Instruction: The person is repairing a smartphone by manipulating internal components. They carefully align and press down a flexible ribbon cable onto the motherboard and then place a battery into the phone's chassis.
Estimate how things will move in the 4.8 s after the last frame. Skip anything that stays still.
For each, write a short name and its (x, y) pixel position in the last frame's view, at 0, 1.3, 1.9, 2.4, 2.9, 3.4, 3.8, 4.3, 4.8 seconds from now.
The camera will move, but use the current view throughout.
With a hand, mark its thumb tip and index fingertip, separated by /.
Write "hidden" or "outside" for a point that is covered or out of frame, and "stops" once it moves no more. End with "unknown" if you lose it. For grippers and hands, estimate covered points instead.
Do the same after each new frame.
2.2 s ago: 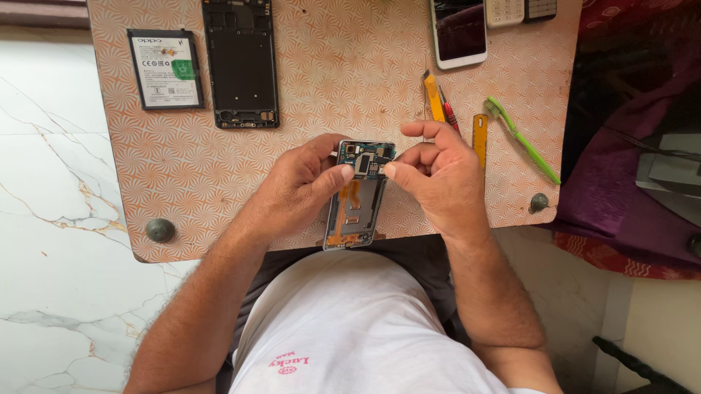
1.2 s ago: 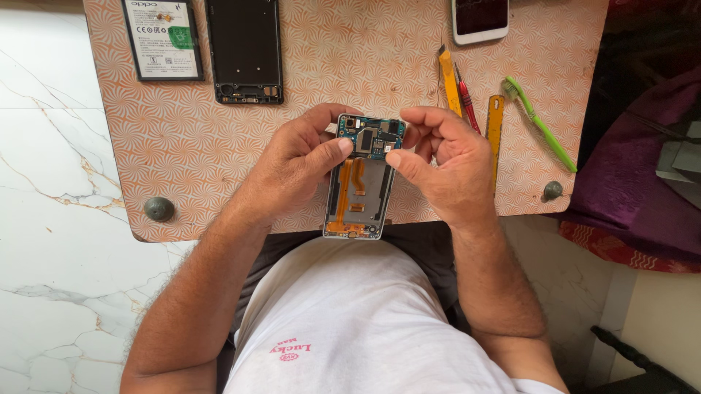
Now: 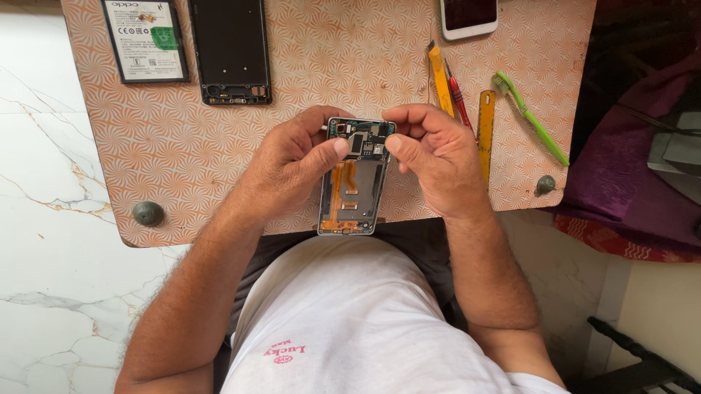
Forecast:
left hand: (344, 144)/(356, 126) (350, 143)/(356, 137) (334, 139)/(355, 134) (339, 143)/(351, 146) (339, 133)/(351, 144) (337, 139)/(349, 145) (329, 137)/(344, 137) (335, 139)/(344, 140) (336, 141)/(341, 144)
right hand: (392, 142)/(387, 116) (381, 156)/(382, 118) (383, 153)/(384, 120) (384, 154)/(383, 119) (381, 157)/(380, 124) (382, 158)/(379, 126) (382, 156)/(380, 125) (381, 158)/(379, 129) (379, 159)/(376, 130)

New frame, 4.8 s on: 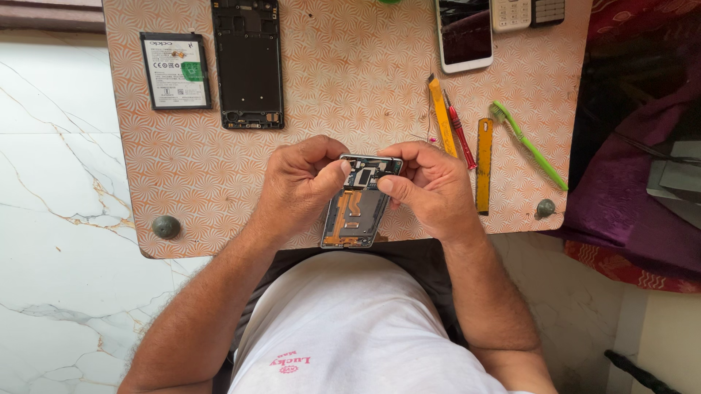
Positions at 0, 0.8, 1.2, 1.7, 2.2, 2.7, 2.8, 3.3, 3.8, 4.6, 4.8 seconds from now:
left hand: (344, 166)/(349, 169) (345, 164)/(354, 162) (344, 159)/(355, 157) (350, 168)/(354, 140) (343, 166)/(358, 144) (360, 173)/(357, 158) (362, 174)/(358, 159) (365, 180)/(361, 164) (364, 178)/(360, 164) (362, 177)/(361, 159) (361, 174)/(361, 164)
right hand: (383, 183)/(381, 156) (383, 182)/(380, 157) (382, 184)/(381, 150) (389, 178)/(386, 144) (389, 174)/(385, 146) (386, 179)/(383, 150) (391, 168)/(381, 151) (386, 162)/(378, 161) (376, 164)/(373, 164) (378, 169)/(373, 166) (374, 171)/(371, 166)

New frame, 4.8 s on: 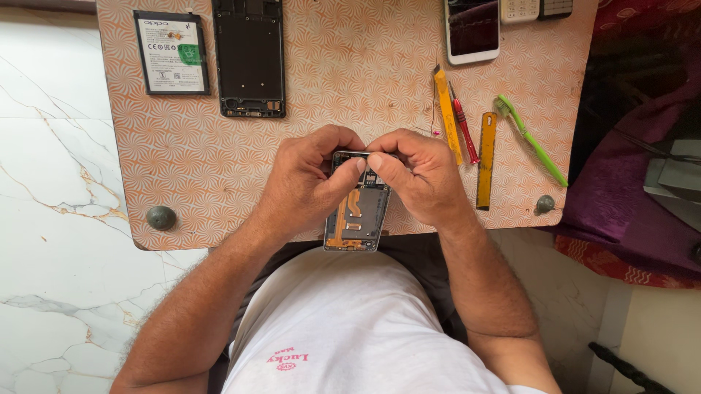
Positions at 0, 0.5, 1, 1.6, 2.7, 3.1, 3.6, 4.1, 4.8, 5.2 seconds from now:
open smartphone chassis with motherboard and orange ribbon cables: (357, 200) (358, 200) (356, 200) (353, 152) (354, 139) stops
left hand: (361, 163)/(361, 153) (360, 164)/(360, 155) (355, 164)/(354, 157) (354, 98)/(353, 101) (343, 74)/(350, 77) (355, 87)/(352, 82) (357, 89)/(353, 86) (355, 88)/(355, 83) (353, 88)/(351, 86) (347, 87)/(349, 81)
right hand: (374, 160)/(370, 155) (377, 164)/(370, 157) (375, 167)/(368, 159) (371, 105)/(365, 101) (372, 97)/(368, 94) (376, 99)/(368, 93) (370, 97)/(368, 95) (366, 96)/(368, 96) (364, 98)/(366, 97) (370, 102)/(363, 92)

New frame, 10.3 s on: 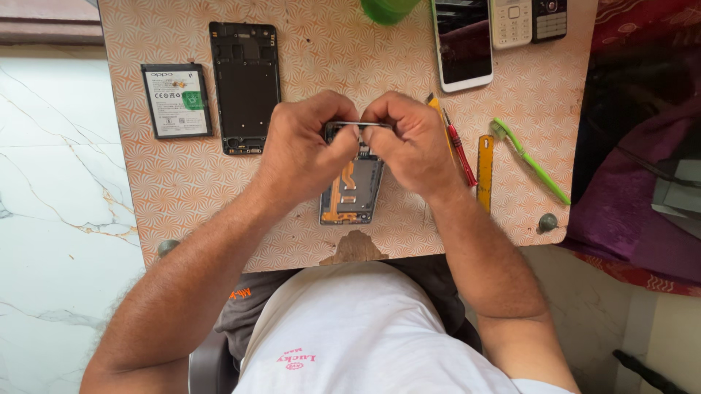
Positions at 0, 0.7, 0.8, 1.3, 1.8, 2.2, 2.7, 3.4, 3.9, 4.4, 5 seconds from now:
open smartphone chassis with motherboard and orange ribbon cables: (353, 173) (381, 177) (380, 174) (378, 176) (371, 173) stops
left hand: (347, 130)/(350, 124) (359, 166)/(378, 134) (359, 165)/(374, 131) (358, 167)/(371, 129) (362, 158)/(364, 131) (366, 160)/(359, 124) (358, 152)/(355, 131) (351, 163)/(363, 123) (349, 158)/(366, 118) (356, 154)/(364, 128) (362, 157)/(358, 135)
right hand: (367, 132)/(366, 131) (414, 153)/(408, 115) (402, 161)/(407, 113) (387, 157)/(399, 113) (380, 156)/(391, 115) (377, 154)/(386, 116) (377, 150)/(381, 116) (377, 151)/(384, 115) (372, 157)/(388, 106) (380, 155)/(386, 109) (375, 154)/(381, 113)

